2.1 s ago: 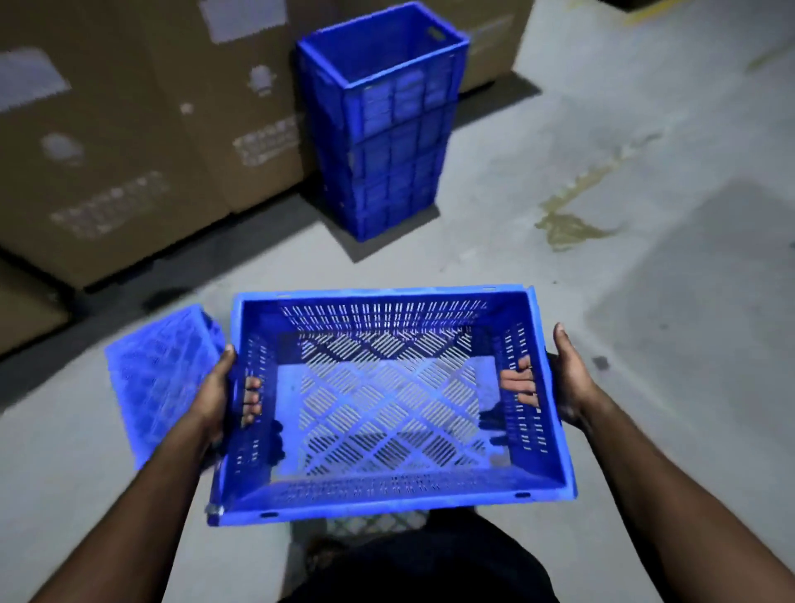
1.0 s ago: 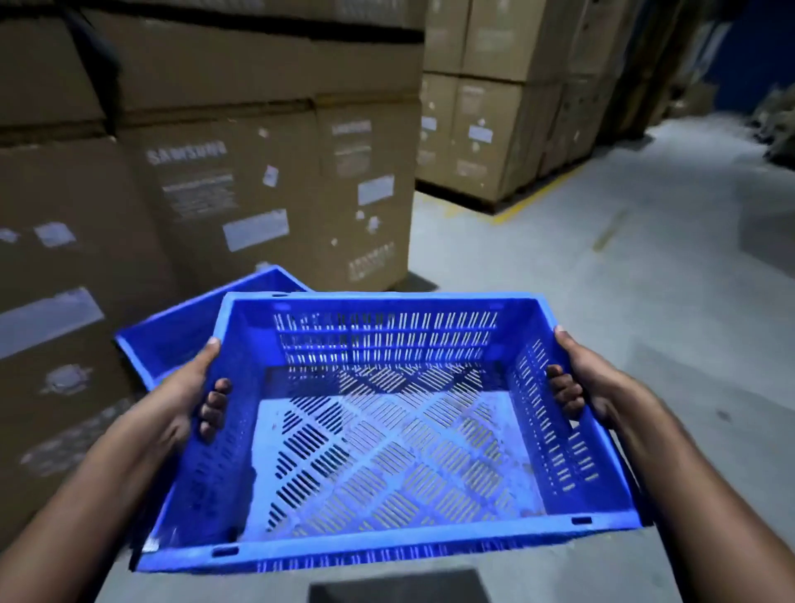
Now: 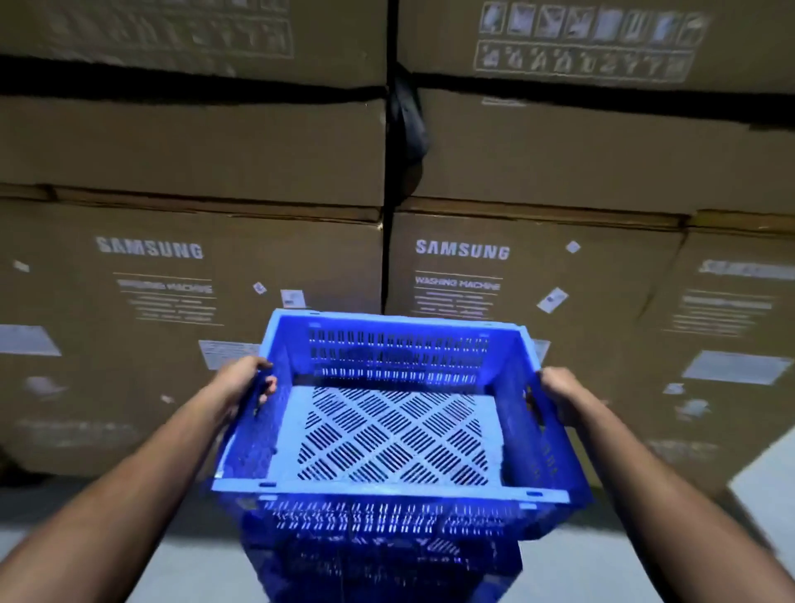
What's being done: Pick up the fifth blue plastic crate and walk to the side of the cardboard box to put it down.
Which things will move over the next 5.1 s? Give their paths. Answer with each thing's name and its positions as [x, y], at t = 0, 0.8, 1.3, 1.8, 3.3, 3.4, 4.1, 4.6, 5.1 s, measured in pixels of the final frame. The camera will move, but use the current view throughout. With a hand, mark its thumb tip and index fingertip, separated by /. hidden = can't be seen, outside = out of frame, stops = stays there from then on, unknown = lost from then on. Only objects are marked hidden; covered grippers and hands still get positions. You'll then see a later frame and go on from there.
blue perforated plastic crate: [397, 425] [391, 432] [387, 428] [367, 443] [378, 444] [379, 445] [379, 445] [375, 449] [376, 454]
left hand: [267, 369]/[270, 384] [315, 498]/[298, 429] [321, 480]/[278, 405] [297, 489]/[256, 409] [309, 478]/[261, 404] [308, 477]/[261, 403] [306, 483]/[260, 405] [302, 495]/[254, 417] [301, 492]/[258, 417]
right hand: [534, 389]/[529, 398] [470, 504]/[491, 426] [469, 476]/[518, 414] [452, 495]/[507, 436] [463, 483]/[512, 420] [463, 487]/[512, 426] [462, 491]/[515, 432] [461, 499]/[511, 433] [463, 507]/[515, 445]

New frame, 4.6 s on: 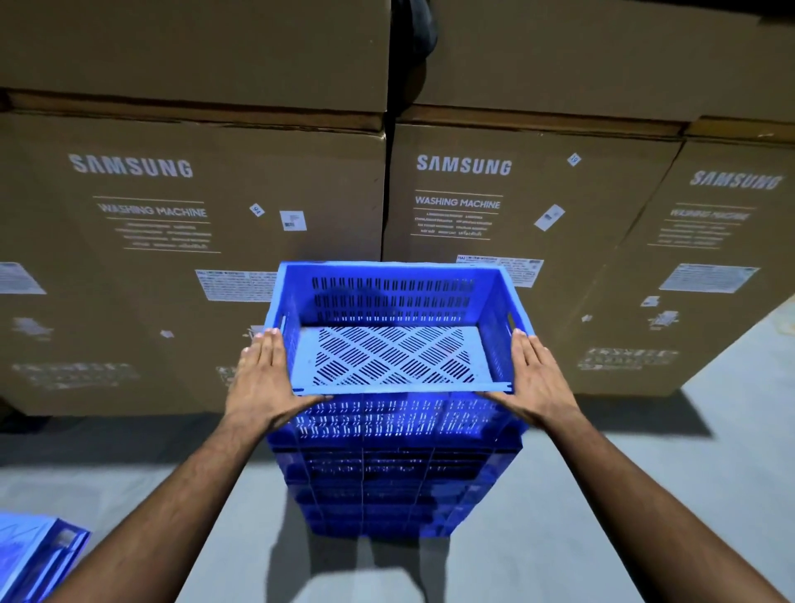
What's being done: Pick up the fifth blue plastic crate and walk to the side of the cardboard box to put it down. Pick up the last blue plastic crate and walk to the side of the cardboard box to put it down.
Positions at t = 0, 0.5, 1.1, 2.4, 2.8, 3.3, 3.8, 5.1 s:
blue perforated plastic crate: [34, 555] [34, 555] [34, 555] [34, 555] [34, 555] [34, 555] [34, 555] outside
left hand: [333, 393]/[275, 331] [332, 390]/[278, 330] [331, 391]/[276, 336] outside unknown
right hand: [477, 389]/[518, 333] [478, 395]/[522, 343] [480, 390]/[523, 345] outside outside outside outside outside

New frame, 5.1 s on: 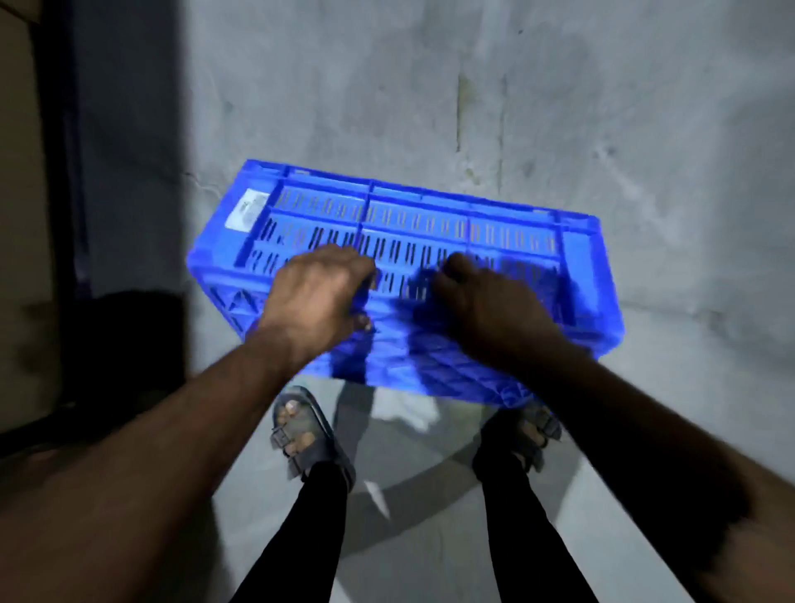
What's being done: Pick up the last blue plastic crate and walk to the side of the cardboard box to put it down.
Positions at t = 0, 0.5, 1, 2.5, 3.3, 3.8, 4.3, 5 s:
blue perforated plastic crate: [405, 283] [426, 259] [436, 253] [511, 315] hidden hidden hidden hidden
left hand: [366, 327]/[363, 287] [395, 234]/[392, 195] [390, 311]/[388, 285] [147, 207]/[217, 259] unknown
right hand: [438, 315]/[438, 284] [460, 213]/[467, 179] [444, 308]/[450, 293] outside unknown

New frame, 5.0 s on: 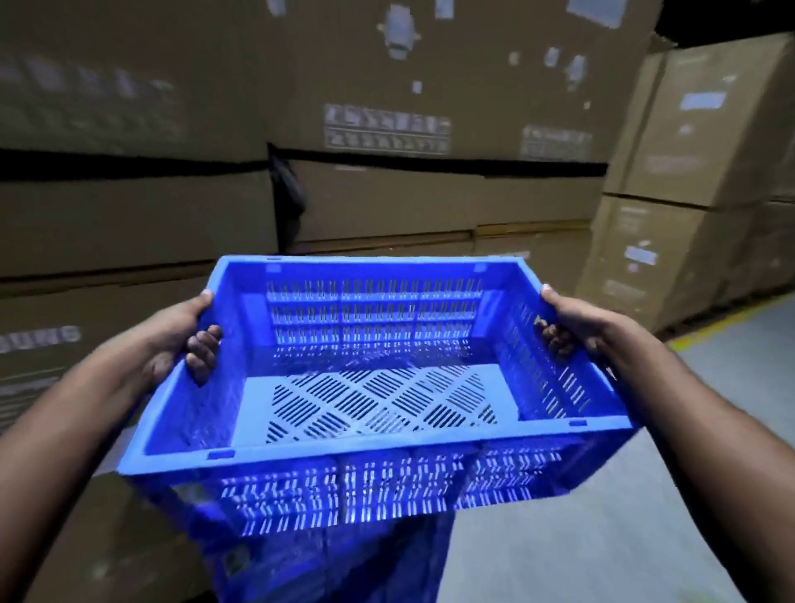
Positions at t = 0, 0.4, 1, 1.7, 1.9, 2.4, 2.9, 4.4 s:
blue perforated plastic crate: [376, 392] [330, 366] [342, 360] [326, 371] [336, 371] [343, 375] [338, 377] [353, 377]
left hand: [212, 290]/[208, 329] [171, 335]/[190, 349] [255, 381]/[201, 370] [262, 406]/[192, 360] [270, 402]/[195, 356] [285, 409]/[196, 367] [260, 415]/[174, 373] [276, 411]/[189, 378]
right hand: [541, 284]/[542, 327] [428, 290]/[424, 302] [421, 333]/[415, 308] [418, 358]/[421, 308] [427, 362]/[429, 311] [429, 352]/[427, 301] [422, 358]/[421, 304] [438, 364]/[438, 315]

